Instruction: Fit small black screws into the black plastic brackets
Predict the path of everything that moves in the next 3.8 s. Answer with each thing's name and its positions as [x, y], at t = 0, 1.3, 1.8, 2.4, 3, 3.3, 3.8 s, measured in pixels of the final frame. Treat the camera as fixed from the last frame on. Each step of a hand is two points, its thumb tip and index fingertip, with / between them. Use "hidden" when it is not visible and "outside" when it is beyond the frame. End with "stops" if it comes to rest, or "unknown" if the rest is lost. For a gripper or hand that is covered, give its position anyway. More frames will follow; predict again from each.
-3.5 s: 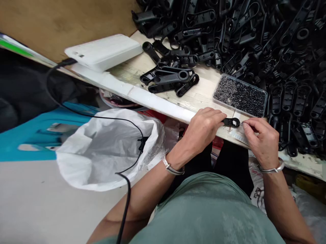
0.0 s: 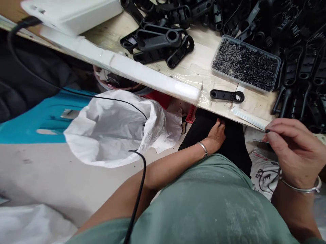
small black screw: hidden [283, 114] [272, 108] [280, 103] [296, 82] [306, 91] [292, 90]
left hand: [172, 137]/[174, 138] [179, 59]/[183, 64] [175, 61]/[177, 70] [178, 57]/[180, 67] [178, 59]/[179, 68] [180, 58]/[179, 67] [183, 55]/[183, 66]

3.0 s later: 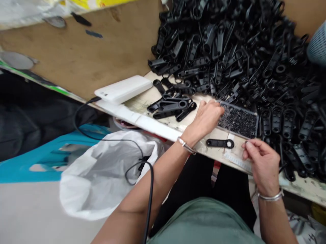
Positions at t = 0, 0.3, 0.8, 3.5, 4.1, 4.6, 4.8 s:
small black screw: [247, 142] [256, 147] [249, 144] hidden [228, 134] [227, 135] [231, 136]
left hand: [169, 116]/[171, 121] [171, 115]/[171, 120] [172, 114]/[173, 119] [182, 129]/[186, 130] [181, 135]/[177, 132] [184, 140]/[177, 134] [185, 140]/[177, 135]
right hand: [197, 144]/[196, 146] [195, 146]/[193, 148] [197, 151]/[196, 151] unknown

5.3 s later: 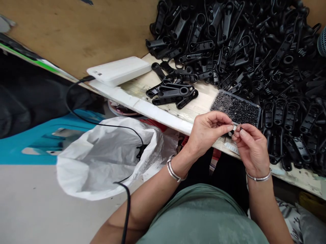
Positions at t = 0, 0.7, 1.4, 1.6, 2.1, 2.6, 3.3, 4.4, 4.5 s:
small black screw: [239, 127] [239, 129] [237, 131] [235, 130] [232, 132] [231, 132] [229, 132] [228, 136] [227, 137]
left hand: [191, 129]/[182, 124] [189, 132]/[183, 126] [192, 134]/[184, 128] [193, 135]/[184, 129] [194, 136]/[184, 132] [192, 136]/[182, 132] [186, 135]/[183, 135] [170, 139]/[172, 140] [170, 139]/[172, 141]
right hand: [191, 132]/[194, 128] [192, 133]/[193, 129] [194, 133]/[193, 131] [192, 133]/[192, 131] [188, 135]/[189, 133] [187, 135]/[189, 133] [187, 136]/[185, 134] [190, 140]/[187, 141] [190, 140]/[187, 141]

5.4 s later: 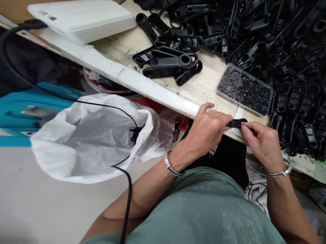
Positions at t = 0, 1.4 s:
black plastic bracket: [235, 123] [263, 132]
left hand: [179, 124]/[179, 126] [191, 132]/[196, 132]
right hand: [195, 127]/[191, 128] [203, 127]/[207, 117]

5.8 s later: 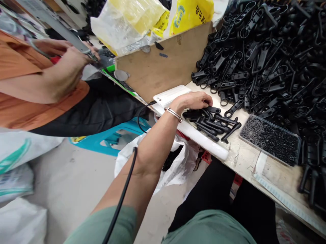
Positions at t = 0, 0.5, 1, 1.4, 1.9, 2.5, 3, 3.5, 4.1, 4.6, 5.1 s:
black plastic bracket: [210, 110] [212, 112] [215, 116] stops
black plastic bracket: [234, 108] [240, 102] [255, 143] [283, 174] [277, 180] [279, 186] stops
small black screw: hidden hidden hidden hidden hidden hidden hidden hidden [318, 166] [322, 176] outside
left hand: [158, 107]/[163, 110] [191, 111]/[188, 106] [212, 142]/[196, 135] [211, 170]/[210, 151] [203, 166]/[201, 167] [193, 143]/[193, 145] [206, 140]/[204, 145] [205, 140]/[203, 143] [205, 136]/[207, 143] [219, 147]/[221, 154] [222, 146]/[222, 153]

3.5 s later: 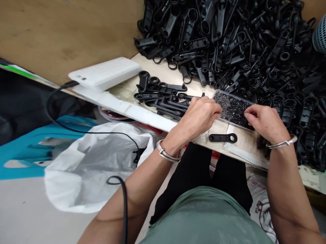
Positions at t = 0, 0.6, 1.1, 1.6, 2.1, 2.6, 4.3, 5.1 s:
small black screw: hidden [249, 118] [251, 123] [253, 124] [248, 120] [246, 117] [248, 126] [251, 139]
left hand: [172, 114]/[171, 118] [172, 111]/[175, 118] [186, 119]/[188, 126] [188, 118]/[189, 124] [192, 117]/[191, 119] [189, 116]/[190, 119] [189, 128]/[189, 127] [194, 141]/[191, 137]
right hand: [200, 116]/[195, 119] [207, 120]/[201, 117] [209, 125]/[203, 123] [209, 126]/[205, 123] [196, 119]/[194, 122] [192, 117]/[191, 121] [194, 130]/[194, 124] [198, 139]/[198, 135]

